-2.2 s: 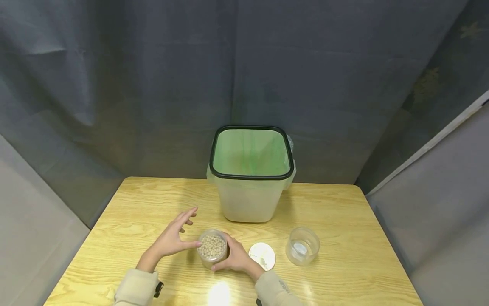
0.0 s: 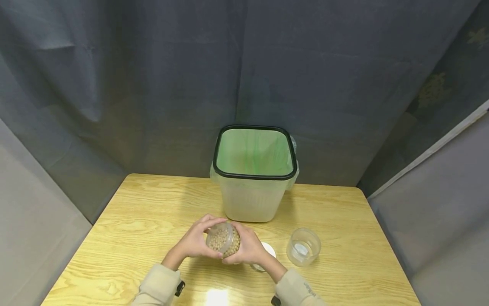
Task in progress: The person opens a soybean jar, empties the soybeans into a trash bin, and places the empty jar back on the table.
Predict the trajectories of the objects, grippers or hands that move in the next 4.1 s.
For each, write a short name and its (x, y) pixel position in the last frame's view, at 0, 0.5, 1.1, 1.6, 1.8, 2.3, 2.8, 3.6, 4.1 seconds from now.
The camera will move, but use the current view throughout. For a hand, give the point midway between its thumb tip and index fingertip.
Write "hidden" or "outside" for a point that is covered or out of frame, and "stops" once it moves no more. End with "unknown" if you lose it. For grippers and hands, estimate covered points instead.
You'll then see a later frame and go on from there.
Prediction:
left hand: (233, 235) (232, 236) (233, 228) (230, 234) (232, 231) (231, 231) (231, 230) (232, 232) (229, 222)

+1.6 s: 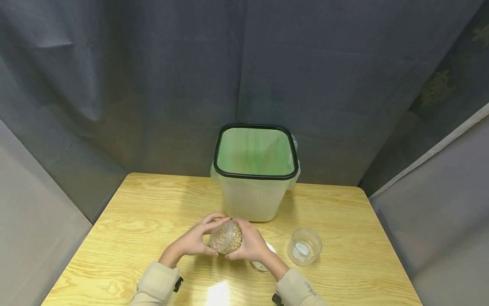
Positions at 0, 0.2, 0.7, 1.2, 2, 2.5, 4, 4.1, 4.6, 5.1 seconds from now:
clear plastic jar of soybeans: (229, 237) (230, 237) (231, 235) (231, 236) (231, 237) (233, 236) (242, 231) stops
clear round jar lid: (222, 235) (222, 234) (224, 233) (223, 233) (223, 235) (219, 229) (196, 241) (196, 245) (195, 248) (194, 250)
left hand: (231, 234) (233, 231) (232, 231) (232, 230) (233, 231) (230, 222) (208, 235) (207, 238) (207, 244) (205, 236)
right hand: (236, 236) (236, 235) (238, 234) (239, 234) (238, 235) (239, 234) (248, 230) stops

